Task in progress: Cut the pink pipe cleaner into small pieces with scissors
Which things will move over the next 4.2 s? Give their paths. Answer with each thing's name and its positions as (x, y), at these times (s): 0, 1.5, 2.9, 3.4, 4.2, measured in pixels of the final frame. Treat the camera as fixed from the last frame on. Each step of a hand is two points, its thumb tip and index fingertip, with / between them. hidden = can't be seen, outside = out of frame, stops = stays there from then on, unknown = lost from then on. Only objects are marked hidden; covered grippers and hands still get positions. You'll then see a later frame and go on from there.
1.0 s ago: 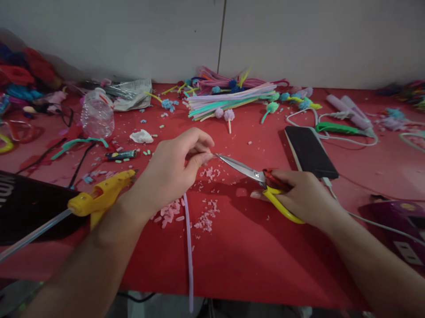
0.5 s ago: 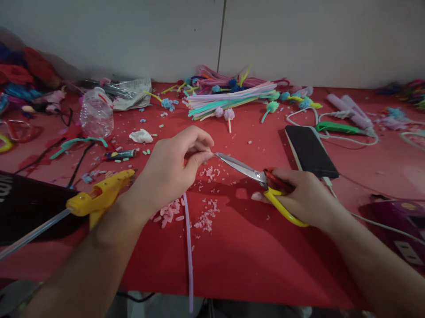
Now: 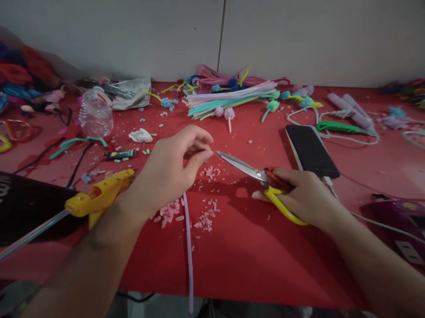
left hand: (210, 153)/(210, 147) (209, 153)/(208, 161) (209, 155)/(208, 165) (208, 153)/(202, 168) (210, 154)/(205, 168)

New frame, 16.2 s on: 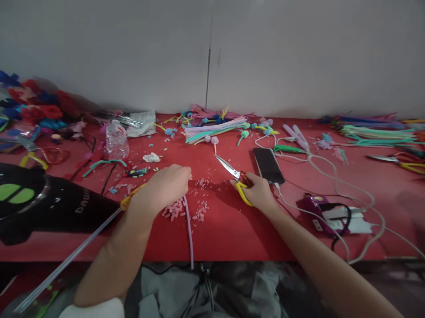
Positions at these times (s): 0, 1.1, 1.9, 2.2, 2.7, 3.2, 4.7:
scissors with yellow and red handles: (237, 177) (235, 179) (228, 162) (227, 163) (230, 165) (237, 162) (239, 163)
short pink pipe cleaner piece: hidden hidden (210, 174) (210, 172) (210, 173) (213, 175) (215, 184)
left hand: (187, 176)/(187, 185) (200, 182)/(198, 183) (207, 173)/(206, 177) (208, 171)/(207, 175) (209, 174)/(207, 178) (211, 175)/(209, 179) (215, 181)/(207, 186)
right hand: (231, 181)/(245, 187) (231, 182)/(243, 187) (214, 171)/(227, 175) (210, 174)/(224, 177) (211, 176)/(226, 176) (216, 171)/(228, 173) (218, 169)/(230, 173)

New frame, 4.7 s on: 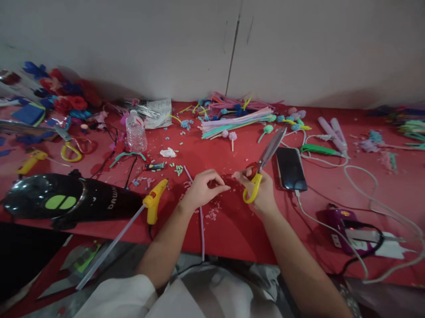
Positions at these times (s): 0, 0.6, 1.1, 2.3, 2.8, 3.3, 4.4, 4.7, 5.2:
scissors with yellow and red handles: (259, 170) (257, 171) (257, 169) (246, 185) stops
short pink pipe cleaner piece: (230, 187) (231, 176) (230, 179) (216, 170) stops
left hand: (231, 184)/(221, 188) (231, 178)/(230, 181) (230, 182)/(228, 184) (213, 170)/(212, 178) stops
right hand: (235, 174)/(247, 176) (232, 177)/(246, 179) (233, 177)/(246, 180) (237, 193)/(258, 193) stops

